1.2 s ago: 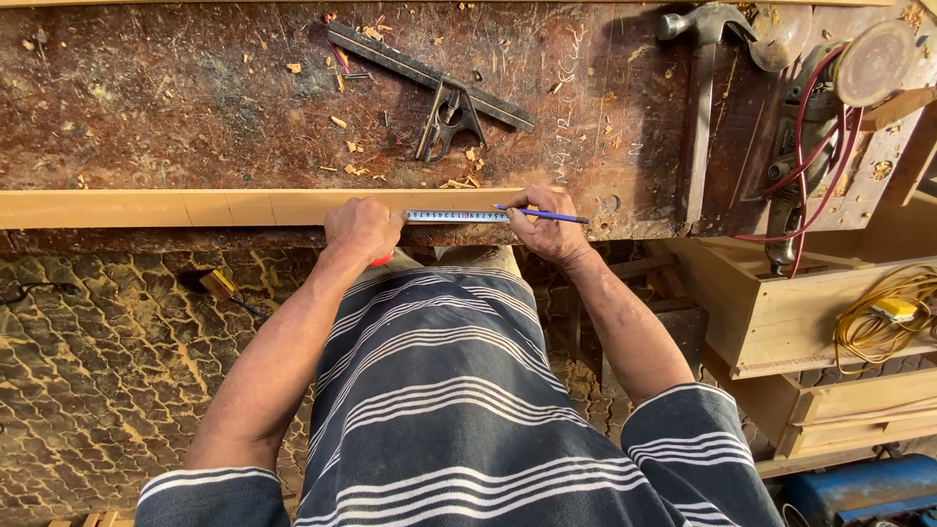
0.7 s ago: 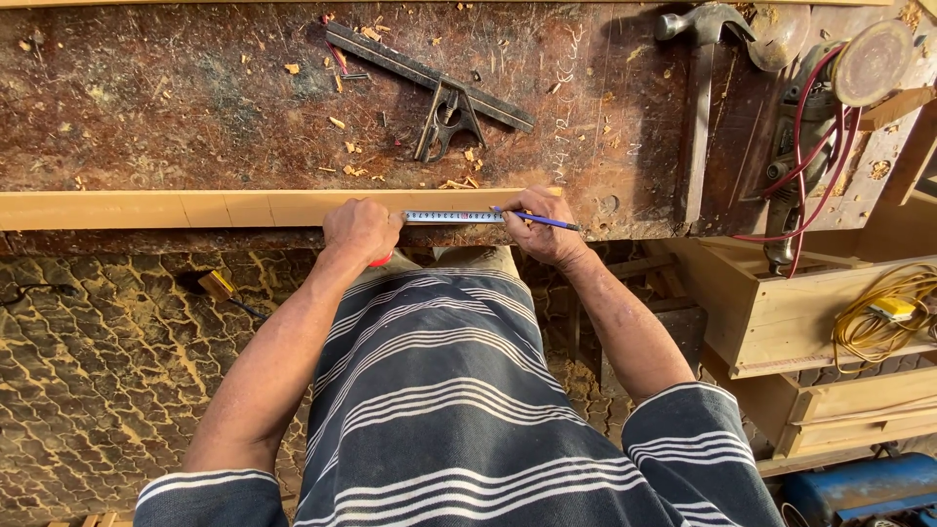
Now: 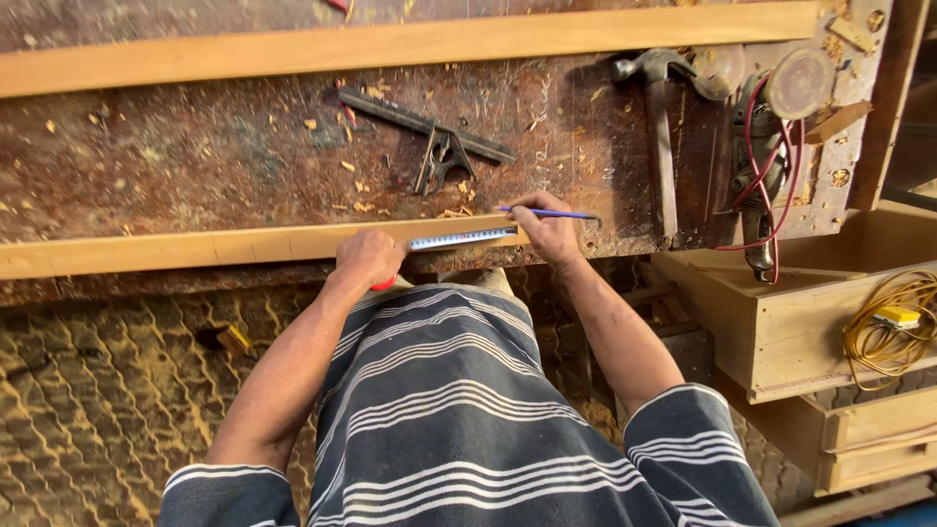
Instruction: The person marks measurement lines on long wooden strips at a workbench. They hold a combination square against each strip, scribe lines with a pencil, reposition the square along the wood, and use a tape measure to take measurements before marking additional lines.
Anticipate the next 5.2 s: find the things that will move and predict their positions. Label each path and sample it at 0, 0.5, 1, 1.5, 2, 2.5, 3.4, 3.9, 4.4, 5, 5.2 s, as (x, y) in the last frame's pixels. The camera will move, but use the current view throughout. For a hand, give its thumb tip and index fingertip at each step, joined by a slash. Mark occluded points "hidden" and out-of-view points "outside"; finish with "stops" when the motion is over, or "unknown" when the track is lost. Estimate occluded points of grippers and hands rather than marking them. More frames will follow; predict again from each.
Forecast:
red tape measure: (382, 277) (199, 189) (236, 171) stops
blue pencil: (549, 214) (493, 263) (472, 247) (541, 300) (500, 269) (488, 267) (481, 261) (472, 262) (469, 290) (506, 284) (500, 284)
black combination square: (438, 141) (438, 141) (433, 140) (418, 198) (424, 249) (425, 250) (428, 250) (423, 250) (421, 251) (459, 250) (453, 248)
left hand: (404, 244)/(382, 255) (283, 166)/(261, 163) (438, 182)/(423, 164) (414, 251)/(408, 241) (394, 288)/(399, 278) (397, 285)/(400, 279) (399, 283)/(398, 280) (399, 284)/(396, 277) (398, 288)/(394, 282) (437, 288)/(436, 281) (439, 285)/(437, 279)
right hand: (515, 213)/(511, 210) (481, 249)/(487, 230) (456, 255)/(465, 218) (525, 274)/(524, 260) (478, 254)/(481, 247) (466, 250)/(467, 243) (464, 244)/(462, 236) (457, 247)/(456, 235) (453, 276)/(449, 269) (490, 266)/(489, 257) (487, 270)/(485, 259)

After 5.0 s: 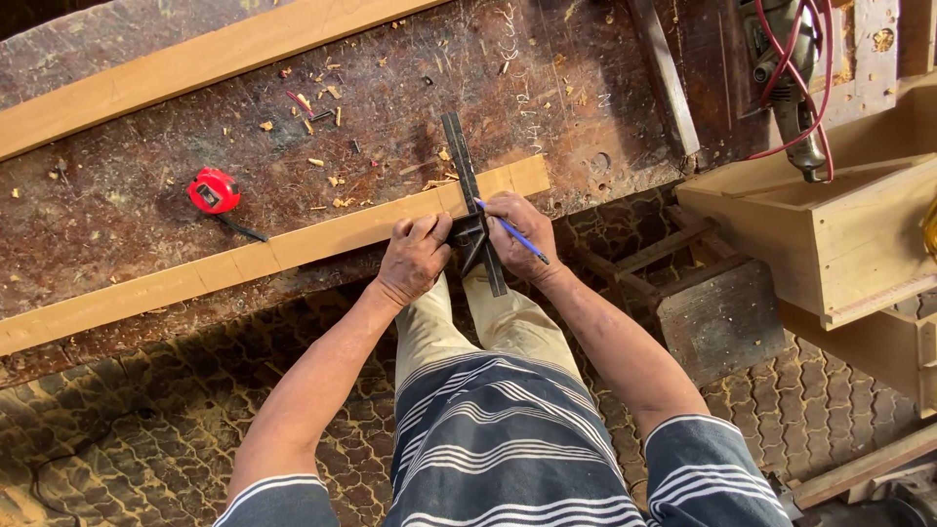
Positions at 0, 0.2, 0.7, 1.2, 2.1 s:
blue pencil: (514, 233) (509, 234) (511, 230) (518, 214) (617, 305)
black combination square: (473, 217) (470, 215) (471, 211) (471, 209) (571, 183)
left hand: (445, 256)/(443, 250) (447, 252)/(444, 247) (447, 249)/(444, 245) (446, 246)/(443, 242) (542, 214)/(539, 213)
right hand: (492, 217)/(488, 208) (490, 222)/(486, 211) (490, 219)/(485, 206) (499, 199)/(495, 190) (594, 299)/(590, 295)

